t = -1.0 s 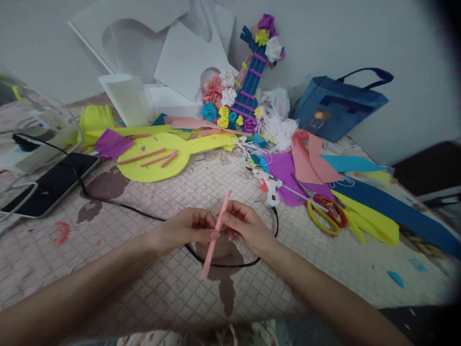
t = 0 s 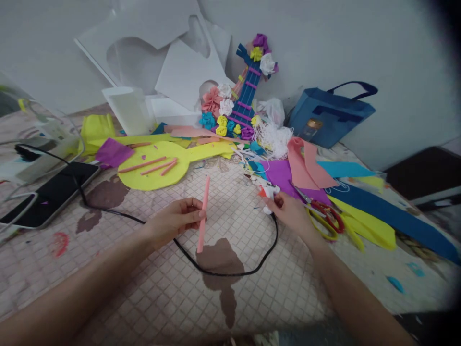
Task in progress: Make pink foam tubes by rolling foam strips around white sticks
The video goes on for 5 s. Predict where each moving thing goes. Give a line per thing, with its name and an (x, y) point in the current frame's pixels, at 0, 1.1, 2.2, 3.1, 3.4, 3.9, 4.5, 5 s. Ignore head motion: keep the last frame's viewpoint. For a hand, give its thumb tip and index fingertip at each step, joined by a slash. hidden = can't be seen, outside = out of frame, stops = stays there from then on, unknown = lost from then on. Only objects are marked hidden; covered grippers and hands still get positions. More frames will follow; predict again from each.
pink foam tube: (204, 214) (199, 206) (200, 208) (202, 214) (203, 212) (200, 209) (200, 208) (202, 214)
white hot glue gun: (267, 188) (246, 201) (242, 206) (248, 198) (249, 200) (243, 210) (243, 209) (260, 185)
right hand: (266, 200)/(275, 207) (245, 220)/(238, 217) (241, 224)/(236, 217) (245, 215)/(246, 218) (245, 217)/(246, 219) (242, 228)/(235, 219) (242, 227)/(235, 220) (255, 197)/(255, 203)

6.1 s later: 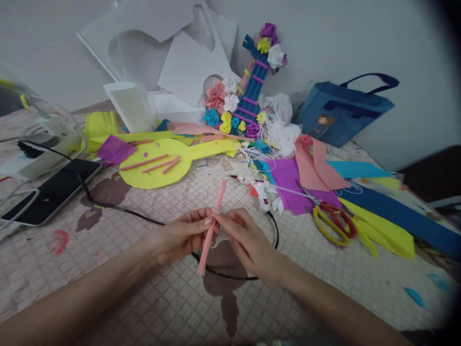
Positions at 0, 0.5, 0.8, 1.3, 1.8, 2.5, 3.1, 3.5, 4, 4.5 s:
pink foam tube: (212, 227) (215, 239) (223, 249) (223, 252) (225, 244) (226, 238) (222, 245) (215, 253) (210, 252) (226, 227)
left hand: (213, 222)/(214, 223) (217, 234)/(216, 236) (225, 246)/(222, 246) (229, 247)/(225, 247) (229, 241)/(227, 242) (227, 225)/(229, 248) (233, 241)/(231, 251) (233, 239)/(228, 250) (231, 227)/(229, 242) (220, 253)/(229, 242)
right hand: (232, 238)/(215, 213) (245, 208)/(241, 184) (231, 223)/(233, 228) (240, 210)/(233, 223) (230, 223)/(234, 231) (231, 222)/(235, 231) (235, 216)/(234, 225) (235, 215)/(231, 224) (231, 218)/(227, 224) (241, 204)/(245, 210)

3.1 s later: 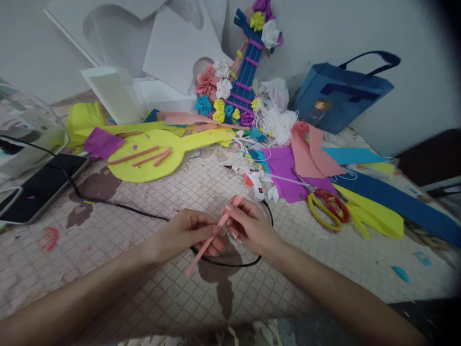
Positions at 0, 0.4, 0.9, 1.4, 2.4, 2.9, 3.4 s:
pink foam tube: (214, 235) (208, 242) (203, 241) (218, 217) (208, 231) (205, 226) (199, 238)
left hand: (225, 230)/(224, 240) (226, 228)/(221, 239) (223, 217)/(222, 231) (212, 242)/(222, 232) (221, 226)/(222, 225) (217, 227)/(214, 225) (213, 222)/(213, 221)
right hand: (227, 205)/(226, 215) (227, 204)/(224, 214) (223, 208)/(220, 214) (234, 194)/(238, 199) (225, 206)/(221, 203) (229, 201)/(230, 205) (221, 194)/(216, 200)

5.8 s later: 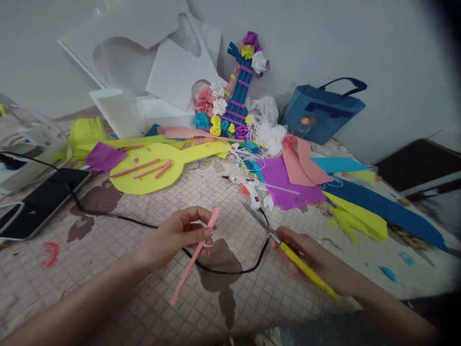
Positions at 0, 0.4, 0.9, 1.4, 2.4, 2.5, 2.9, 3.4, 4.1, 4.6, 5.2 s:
pink foam tube: (197, 253) (197, 250) (196, 251) (195, 250) (195, 254) (195, 255) (193, 253) (192, 245) (187, 231) stops
white hot glue gun: (251, 189) (251, 189) (251, 189) (251, 189) (251, 189) (251, 189) (249, 186) (250, 177) (247, 207) (245, 210) (249, 204)
scissors with red and yellow handles: (285, 247) (266, 246) (260, 243) (260, 242) (299, 180) (298, 180) (294, 182) stops
left hand: (216, 232)/(213, 227) (214, 232)/(219, 216) (214, 235)/(219, 219) (214, 235)/(218, 220) (216, 232)/(215, 226) (216, 232)/(215, 226) (213, 231)/(214, 224) (211, 224)/(210, 218) (202, 214)/(200, 207) (203, 215)/(202, 209) (200, 211)/(189, 203)
right hand: (279, 260)/(284, 257) (263, 262)/(261, 252) (257, 262)/(262, 251) (257, 261)/(263, 251) (295, 181)/(302, 177) (297, 177)/(301, 173) (246, 194)/(259, 198) (249, 200)/(248, 197) (242, 223)/(237, 222) (240, 226)/(242, 226) (243, 221)/(244, 226)

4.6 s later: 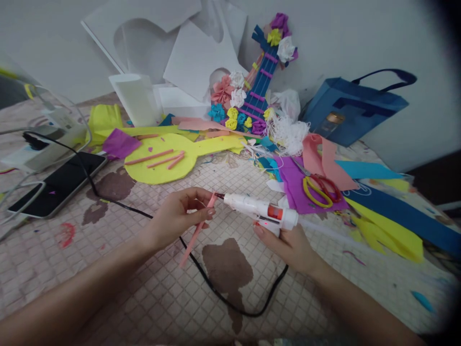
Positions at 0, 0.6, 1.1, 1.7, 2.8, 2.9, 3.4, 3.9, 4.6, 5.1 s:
pink foam tube: (199, 229) (198, 226) (199, 226) (200, 227) (216, 243) (217, 243) (217, 243) (217, 242) (218, 242) (214, 258)
white hot glue gun: (264, 211) (269, 205) (270, 205) (275, 185) (276, 191) stops
left hand: (217, 212)/(215, 205) (214, 208)/(203, 197) (215, 208)/(207, 196) (216, 210)/(207, 195) (226, 233)/(224, 229) (226, 233)/(226, 230) (228, 233)/(231, 229) (226, 233)/(234, 226) (226, 233)/(234, 225) (237, 238)/(234, 225)
right hand: (255, 228)/(257, 228) (259, 223)/(259, 228) (261, 221)/(263, 229) (270, 196)/(270, 210) (242, 225)/(244, 222) (241, 225)/(243, 224) (243, 224)/(246, 224) (241, 222)/(236, 217) (238, 224)/(239, 224) (244, 230)/(232, 227)

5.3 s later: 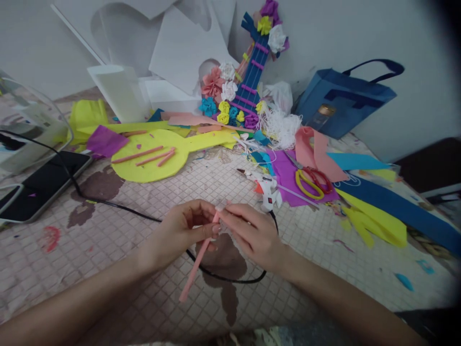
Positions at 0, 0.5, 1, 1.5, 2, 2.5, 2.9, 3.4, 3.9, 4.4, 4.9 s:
pink foam tube: (202, 253) (201, 246) (195, 236) (191, 232) (191, 232) (191, 231) (191, 229) (194, 239) (205, 252) (209, 256) (206, 263)
white hot glue gun: (265, 185) (264, 186) (277, 173) (269, 178) (258, 205) (258, 205) (257, 204) (263, 179) (260, 185) stops
left hand: (224, 228)/(219, 220) (222, 226)/(216, 218) (214, 214)/(208, 206) (207, 204)/(202, 200) (207, 203)/(203, 198) (207, 204)/(203, 197) (206, 203)/(202, 195) (211, 210)/(207, 206) (227, 234)/(221, 226) (232, 244)/(225, 236) (229, 236)/(224, 232)
right hand: (233, 227)/(214, 217) (266, 190)/(274, 196) (278, 177)/(278, 181) (275, 198)/(258, 203) (252, 227)/(249, 224) (251, 225)/(251, 223) (250, 225)/(251, 225) (266, 176)/(262, 188) (235, 215)/(230, 212) (233, 216)/(235, 224) (236, 221)/(226, 223)

